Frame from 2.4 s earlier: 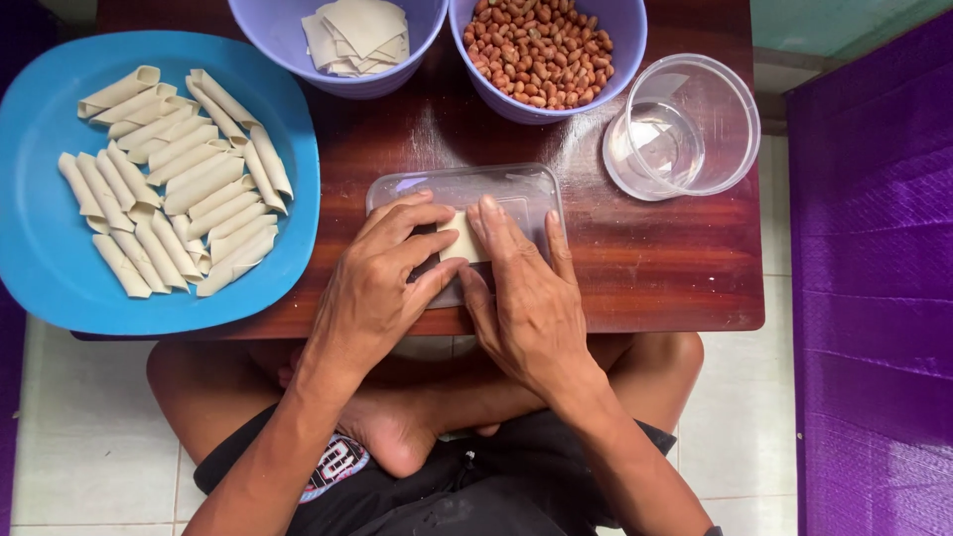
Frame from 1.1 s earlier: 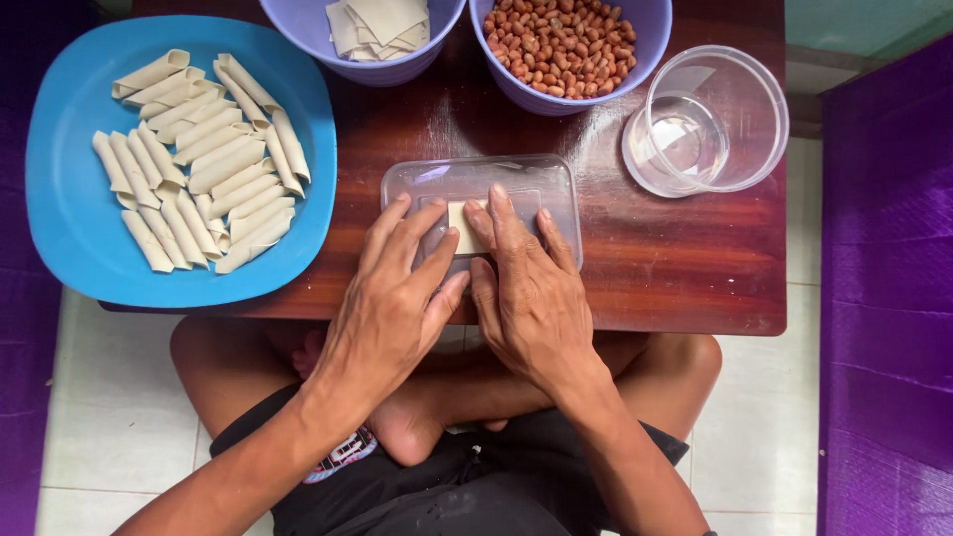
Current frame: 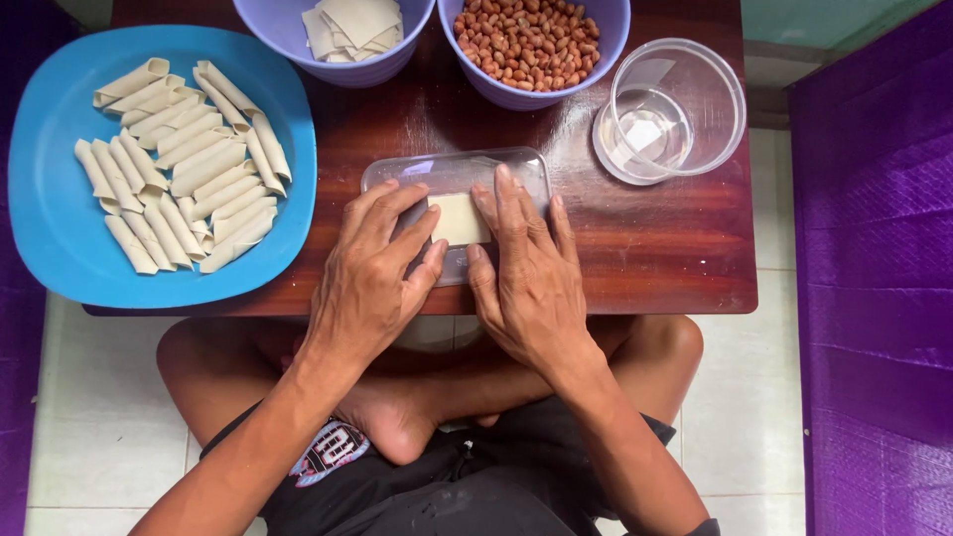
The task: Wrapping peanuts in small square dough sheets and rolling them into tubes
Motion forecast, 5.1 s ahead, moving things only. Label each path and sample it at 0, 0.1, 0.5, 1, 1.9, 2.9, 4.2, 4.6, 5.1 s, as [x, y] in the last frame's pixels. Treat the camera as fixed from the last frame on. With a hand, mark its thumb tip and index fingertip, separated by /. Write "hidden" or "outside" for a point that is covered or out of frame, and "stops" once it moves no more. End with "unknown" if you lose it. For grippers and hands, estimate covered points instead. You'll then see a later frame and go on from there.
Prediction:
small square dough sheet: [459, 219] [457, 220] [453, 220] [451, 228] [441, 210] [443, 208] [481, 244] [472, 253] [451, 226]
left hand: [440, 241]/[436, 212] [439, 240]/[435, 211] [437, 237]/[431, 208] [462, 250]/[444, 209] [460, 237]/[446, 192] [447, 212]/[439, 194] [472, 233]/[466, 220] [460, 241]/[463, 225] [468, 185]/[464, 156]
right hand: [475, 251]/[483, 187] [482, 260]/[498, 198] [481, 300]/[509, 243] [474, 278]/[511, 213] [506, 256]/[539, 183] [479, 256]/[468, 192] [493, 251]/[576, 169] [502, 236]/[593, 150] [467, 252]/[540, 160]

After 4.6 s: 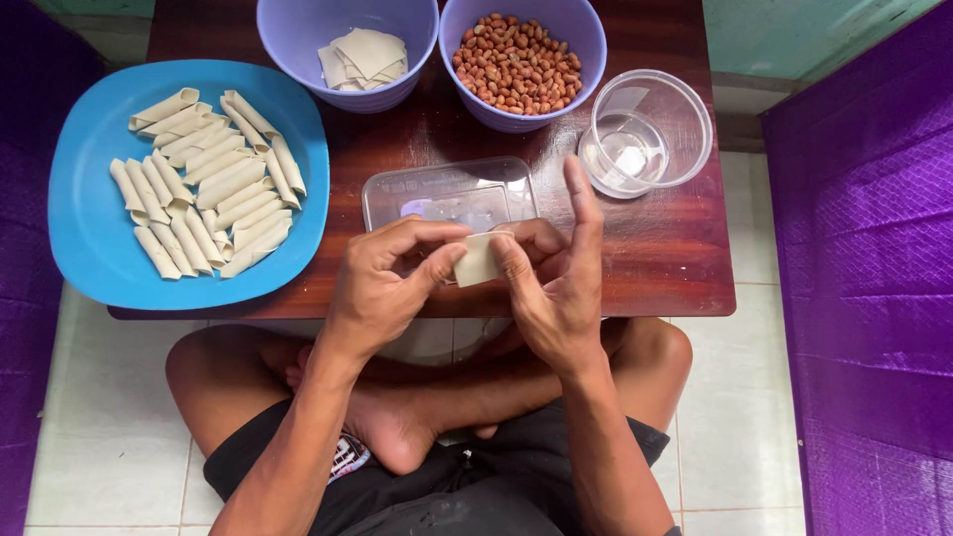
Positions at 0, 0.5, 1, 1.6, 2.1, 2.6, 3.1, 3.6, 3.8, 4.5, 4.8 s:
small square dough sheet: [476, 258] [457, 234] [457, 221] [477, 221] [478, 214] stops
left hand: [466, 245]/[469, 231] [473, 197]/[469, 171] [461, 248]/[457, 185] [477, 248]/[483, 188] [481, 240]/[485, 184] [479, 196]/[484, 162] outside [482, 1]/outside outside outside [473, 61]/[475, 56]
right hand: [503, 242]/[582, 165] [471, 258]/[536, 175] [488, 238]/[514, 168] [490, 242]/[505, 166] [492, 234]/[513, 156] [510, 218]/[522, 162] [542, 40]/outside [506, 87]/[499, 42] [511, 65]/[497, 16] [488, 68]/outside [523, 87]/outside

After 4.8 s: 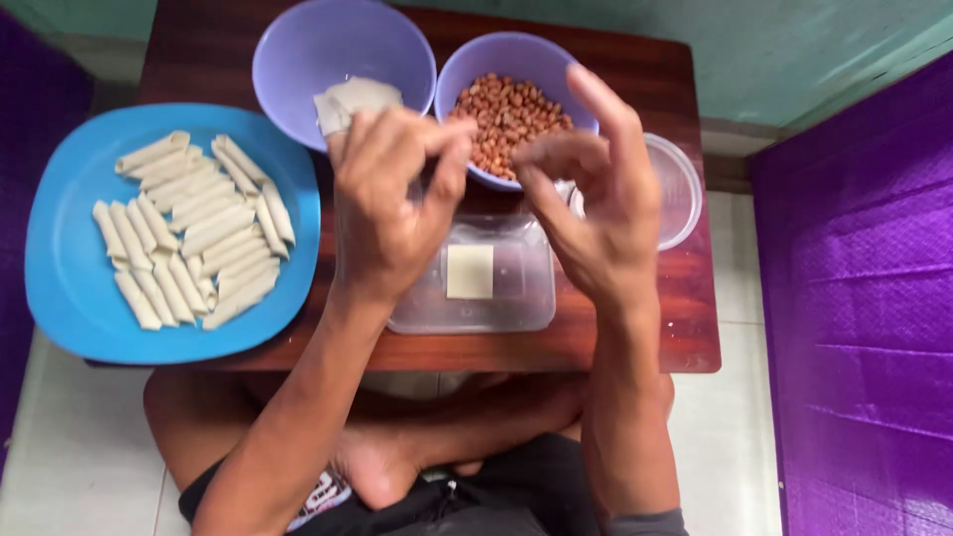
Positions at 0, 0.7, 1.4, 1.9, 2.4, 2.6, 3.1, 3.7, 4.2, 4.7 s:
pinch of peanuts: [520, 156] [488, 291] [479, 290] hidden hidden hidden hidden hidden hidden hidden
left hand: [468, 149]/[471, 138] [481, 311]/[488, 272] [475, 297]/[483, 280] [473, 301]/[483, 289] [469, 301]/[471, 298] [468, 301]/[472, 298] [467, 295]/[470, 293] [470, 286]/[469, 284] stops
right hand: [517, 166]/[580, 77] [493, 295]/[513, 225] [486, 297]/[506, 227] [487, 300]/[501, 230] [482, 299]/[499, 226] [488, 296]/[501, 226] [499, 289]/[512, 221] [493, 294]/[506, 227] [493, 294]/[507, 228] [490, 291]/[499, 232]

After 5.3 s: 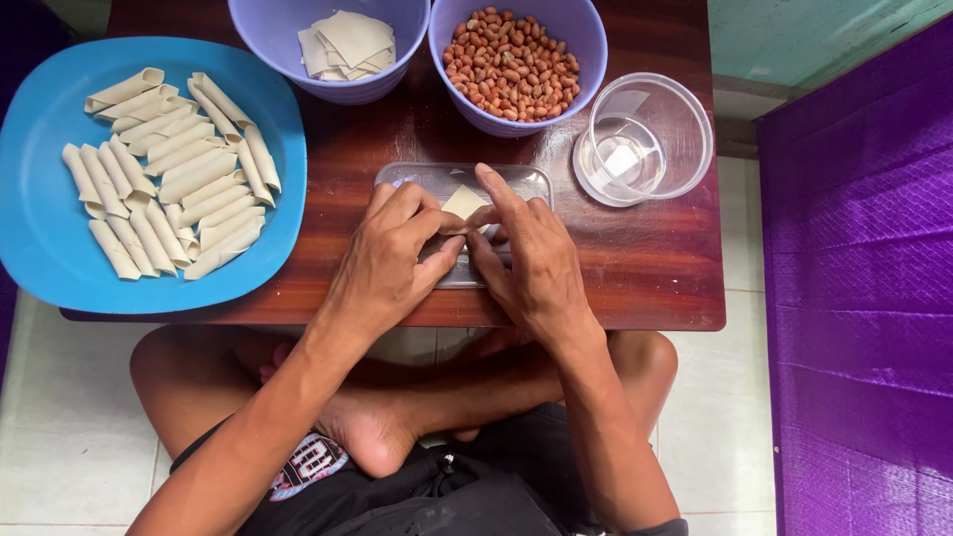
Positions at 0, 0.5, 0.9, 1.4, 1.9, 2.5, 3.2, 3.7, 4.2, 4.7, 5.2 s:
small square dough sheet: [465, 210] [466, 211] [465, 209] [467, 208] [468, 209] [468, 204] [469, 200] [470, 204] [472, 233] [456, 212] [539, 203]
left hand: [462, 238]/[461, 230] [461, 232]/[460, 231] [459, 235]/[460, 230] [461, 228]/[460, 221] [460, 219]/[459, 206] [458, 209]/[457, 206] [457, 202]/[456, 197] [443, 220]/[447, 216] [470, 242]/[488, 239] [461, 204]/[472, 225] [545, 207]/[541, 222]
right hand: [475, 235]/[480, 167] [476, 240]/[483, 171] [475, 231]/[484, 162] [474, 227]/[486, 156] [473, 222]/[487, 153] [472, 212]/[489, 144] [473, 210]/[484, 140] [469, 208]/[493, 138] [474, 247]/[535, 206] [522, 241]/[545, 186] [554, 218]/[616, 161]

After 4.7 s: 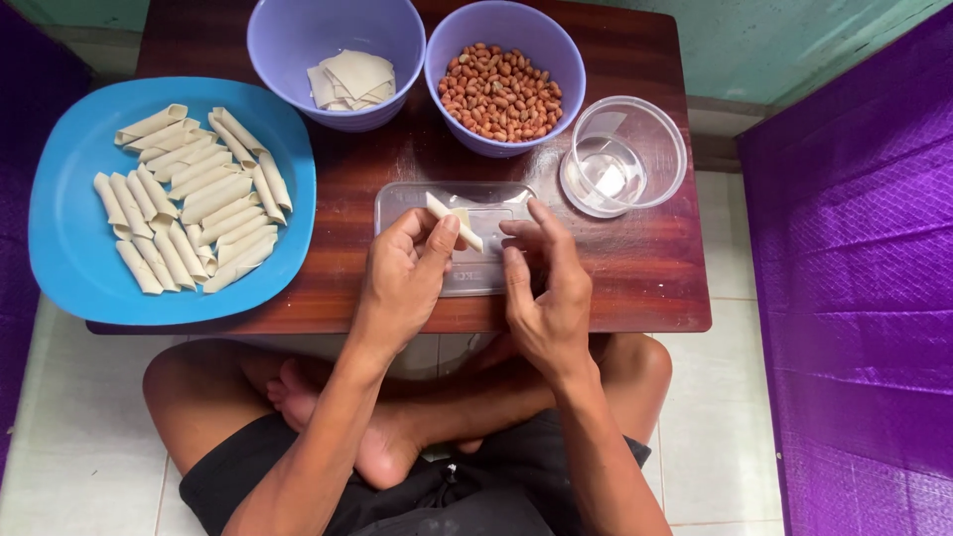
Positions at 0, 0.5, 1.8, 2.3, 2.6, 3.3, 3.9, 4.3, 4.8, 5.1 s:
small square dough sheet: [454, 222] [522, 217] [564, 182] [537, 183] [530, 197] [537, 204] [540, 217] [540, 222] [528, 216] [490, 207]
left hand: [458, 215]/[469, 234] [534, 215]/[532, 230] [585, 163]/[582, 178] [551, 170]/[553, 191] [540, 179]/[544, 203] [550, 187]/[550, 218] [551, 195]/[553, 226] [555, 201]/[551, 234] [541, 200]/[538, 220] [498, 197]/[493, 202]
right hand: [515, 247]/[533, 196] [543, 224]/[596, 172] [572, 200]/[611, 194] [595, 201]/[607, 181] [574, 206]/[574, 174] [594, 206]/[573, 169] [573, 204]/[602, 159] [585, 187]/[613, 151] [583, 191]/[599, 151] [537, 200]/[581, 136]

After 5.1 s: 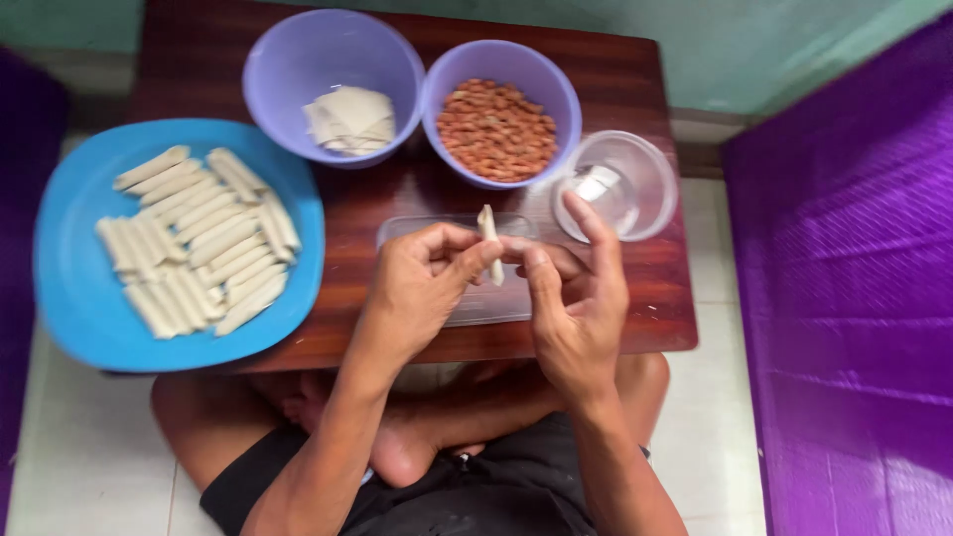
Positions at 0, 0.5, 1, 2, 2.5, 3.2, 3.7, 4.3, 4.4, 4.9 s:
small square dough sheet: [490, 244] [321, 249] [193, 261] [122, 252] [121, 252] [121, 252] [121, 252] [103, 286] [117, 313] [167, 349]
blue plastic plate: [179, 244] [179, 244] [179, 244] [179, 244] [179, 244] [179, 244] [191, 238] [180, 246] [174, 254] [184, 269]
left hand: [500, 244]/[494, 244] [305, 268]/[302, 259] [5, 290]/[23, 271] [15, 276]/[22, 241] [62, 256]/[48, 222] [57, 260]/[47, 219] [76, 272]/[68, 238] [91, 336]/[75, 278] [143, 374]/[94, 313] [119, 384]/[110, 340]
right hand: [538, 252]/[578, 192] [315, 275]/[351, 180] [156, 290]/[172, 187] [102, 225]/[44, 147] [92, 235]/[41, 165] [149, 225]/[102, 164] [237, 211]/[221, 162] [311, 253]/[306, 226] [314, 251]/[312, 214] [329, 237]/[312, 197]

